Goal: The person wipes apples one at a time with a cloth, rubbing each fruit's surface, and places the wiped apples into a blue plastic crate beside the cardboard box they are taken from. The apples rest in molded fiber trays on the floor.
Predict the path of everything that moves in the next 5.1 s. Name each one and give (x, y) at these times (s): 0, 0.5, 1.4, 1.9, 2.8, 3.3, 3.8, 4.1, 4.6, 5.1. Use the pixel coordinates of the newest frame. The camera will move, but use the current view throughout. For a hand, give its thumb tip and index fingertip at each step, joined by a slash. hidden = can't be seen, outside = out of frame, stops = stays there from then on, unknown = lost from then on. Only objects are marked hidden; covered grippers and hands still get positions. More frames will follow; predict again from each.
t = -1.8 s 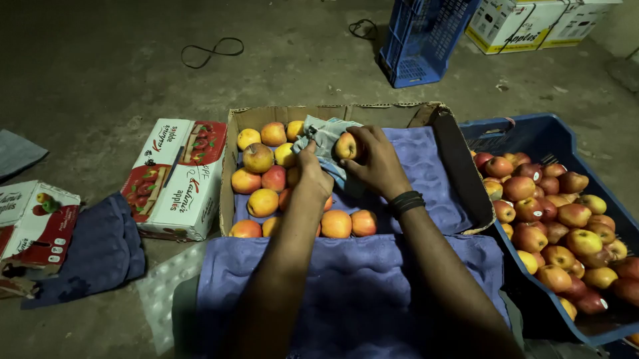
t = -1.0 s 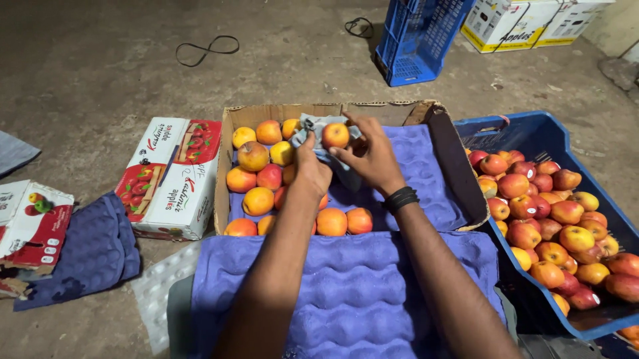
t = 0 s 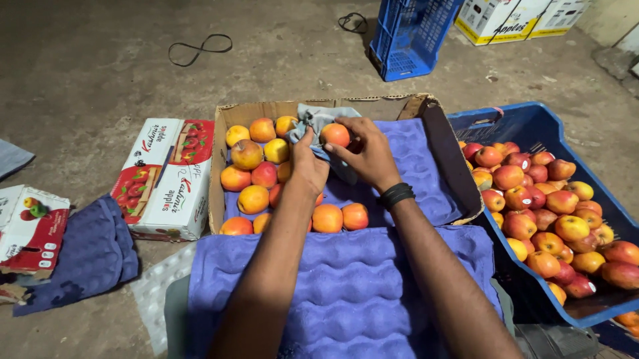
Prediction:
yellow-red apple: (334, 136) (340, 137) (342, 140) (343, 130) (339, 133) (349, 130) (352, 124) (333, 139) (355, 139) (330, 138)
left hand: (307, 124)/(317, 118) (305, 122)/(318, 116) (309, 124)/(324, 119) (313, 126)/(330, 121) (311, 124)/(325, 119) (311, 126)/(324, 121) (312, 123)/(325, 118) (306, 124)/(326, 121) (309, 126)/(325, 120) (306, 124)/(320, 120)
right hand: (328, 149)/(337, 120) (329, 150)/(339, 123) (332, 151)/(342, 120) (335, 147)/(348, 113) (330, 150)/(342, 119) (337, 144)/(353, 110) (342, 139)/(358, 102) (324, 155)/(334, 121) (345, 148)/(360, 126) (326, 155)/(335, 120)

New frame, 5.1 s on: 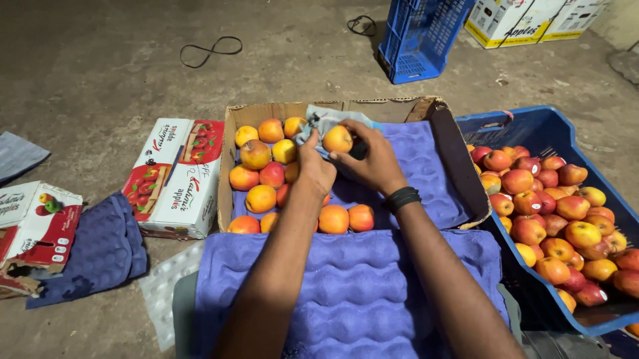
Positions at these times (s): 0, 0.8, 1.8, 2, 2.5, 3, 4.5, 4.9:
blue-grey checked cloth: (323, 125) (334, 125) (322, 117) (309, 106) (317, 114) (328, 118) (335, 124) (330, 136)
yellow-red apple: (337, 140) (341, 151) (511, 131) (499, 186) stops
orange-red apple: (324, 198) (324, 198) (324, 198) (324, 198) (371, 139) (341, 138) (336, 155) (343, 148)
left hand: (313, 125)/(328, 122) (317, 129)/(335, 128) (282, 114)/(302, 102) (272, 115)/(286, 100) (294, 121)/(300, 112) (314, 127)/(331, 120) (313, 128)/(334, 127) (317, 134)/(336, 130)
right hand: (333, 156)/(343, 121) (334, 153)/(340, 142) (402, 107)/(366, 125) (327, 188)/(325, 173) (359, 143)/(380, 126) (337, 155)/(341, 122) (338, 149)/(336, 141) (337, 160)/(343, 130)

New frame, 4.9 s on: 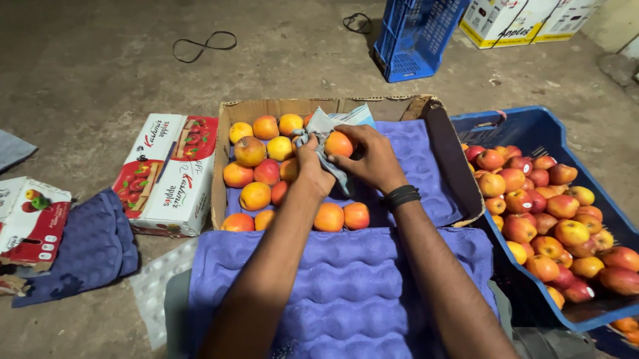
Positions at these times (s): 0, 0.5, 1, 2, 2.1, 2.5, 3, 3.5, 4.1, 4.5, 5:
blue-grey checked cloth: (324, 134) (319, 136) (326, 126) (326, 140) (324, 131) (317, 131) (331, 140) (334, 134) (326, 133) (325, 131) (323, 120)
orange-red apple: (338, 146) (334, 140) (331, 152) (343, 136) (339, 144) (333, 140) (348, 130) (358, 127) (345, 125) (345, 128) (336, 139)
left hand: (311, 132)/(331, 127) (308, 132)/(328, 123) (307, 129)/(329, 127) (314, 129)/(334, 123) (313, 132)/(334, 127) (306, 128)/(329, 123) (321, 128)/(341, 122) (325, 122)/(345, 118) (317, 125)/(340, 120) (313, 122)/(339, 117) (310, 125)/(332, 124)
right hand: (332, 158)/(338, 128) (333, 158)/(339, 123) (335, 155)/(331, 140) (337, 150)/(349, 123) (336, 148)/(343, 134) (335, 155)/(340, 128) (338, 150)/(353, 109) (347, 144)/(363, 106) (340, 145)/(365, 98) (340, 146)/(365, 100) (326, 162)/(336, 120)

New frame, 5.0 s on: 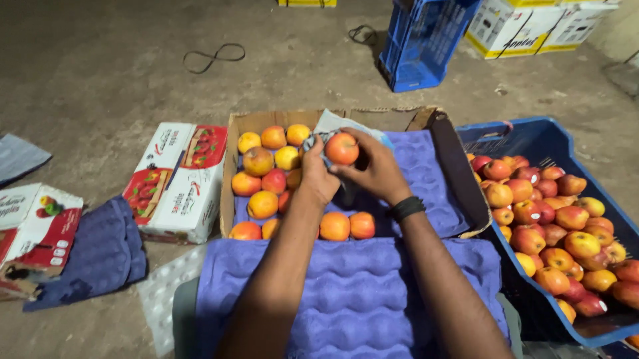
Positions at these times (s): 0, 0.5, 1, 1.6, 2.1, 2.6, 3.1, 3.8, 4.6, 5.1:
blue-grey checked cloth: (329, 130) (332, 142) (326, 136) (337, 145) (338, 146) (337, 146) (334, 147) (329, 138) (338, 131) (337, 146)
orange-red apple: (342, 149) (352, 144) (346, 143) (361, 132) (361, 131) (363, 132) (354, 136) (349, 144) (346, 157) (356, 155)
left hand: (316, 135)/(338, 133) (320, 134)/(338, 128) (319, 135)/(340, 127) (322, 132)/(347, 125) (322, 132)/(346, 125) (322, 131)/(349, 123) (322, 134)/(347, 129) (319, 133)/(342, 126) (324, 135)/(347, 135) (325, 138)/(343, 132)
right hand: (333, 171)/(343, 130) (341, 161)/(355, 128) (334, 165)/(351, 126) (349, 151)/(366, 113) (353, 148)/(372, 113) (350, 149)/(370, 109) (347, 151)/(366, 116) (338, 163)/(352, 127) (334, 179)/(339, 140) (349, 167)/(362, 143)

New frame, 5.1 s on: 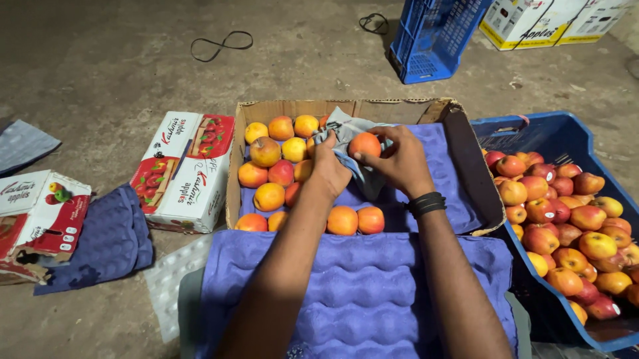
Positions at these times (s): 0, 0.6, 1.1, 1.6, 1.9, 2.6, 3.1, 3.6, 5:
blue-grey checked cloth: (345, 138) (338, 128) (342, 135) (336, 129) (334, 132) (338, 145) (349, 134) (329, 113) (345, 127)
orange-red apple: (364, 148) (354, 146) (363, 150) (348, 143) (355, 144) (355, 139) (398, 113) (546, 214) (546, 214)
small red-orange apple: (370, 220) (370, 220) (370, 220) (370, 220) (370, 220) (370, 220) (370, 220) (370, 220) (376, 194)
left hand: (333, 130)/(352, 124) (327, 128)/(348, 122) (325, 128)/(343, 126) (324, 131)/(344, 126) (327, 133)/(346, 129) (321, 129)/(339, 125) (312, 114)/(337, 108) (284, 112)/(301, 100) (314, 114)/(329, 108)
right hand: (357, 160)/(371, 135) (346, 164)/(359, 117) (346, 160)/(361, 126) (344, 159)/(352, 134) (350, 157)/(361, 122) (368, 134)/(366, 122) (422, 117)/(404, 104) (356, 206)/(356, 197) (374, 210)/(368, 181)

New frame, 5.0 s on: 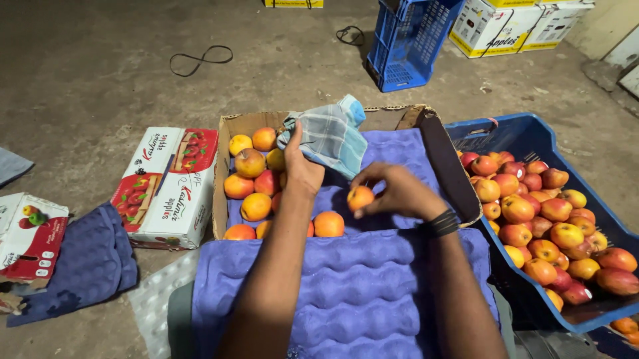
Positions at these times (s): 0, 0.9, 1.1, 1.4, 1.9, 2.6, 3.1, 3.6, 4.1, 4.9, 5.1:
blue-grey checked cloth: (327, 136) (314, 143) (312, 142) (309, 144) (310, 144) (326, 145) (324, 146) (322, 146) (319, 147) (317, 147) (310, 148)
small red-orange apple: (360, 198) (332, 141) (330, 144) (327, 147) (328, 147) (349, 139) (349, 138) (344, 138) (341, 140) (338, 140) (326, 142)
left hand: (297, 124)/(311, 118) (305, 136)/(320, 128) (302, 138)/(316, 131) (301, 140)/(317, 133) (303, 139)/(317, 132) (316, 136)/(332, 132) (315, 135)/(328, 131) (313, 136)/(326, 131) (309, 136)/(323, 130) (304, 138)/(319, 131) (303, 141)/(323, 134)
right hand: (359, 214)/(352, 186) (329, 156)/(339, 126) (328, 156)/(335, 127) (324, 162)/(330, 130) (324, 161)/(335, 134) (338, 144)/(353, 130) (335, 147)/(350, 124) (333, 150)/(345, 124) (330, 151)/(344, 127) (329, 153)/(341, 124) (325, 155)/(332, 126)

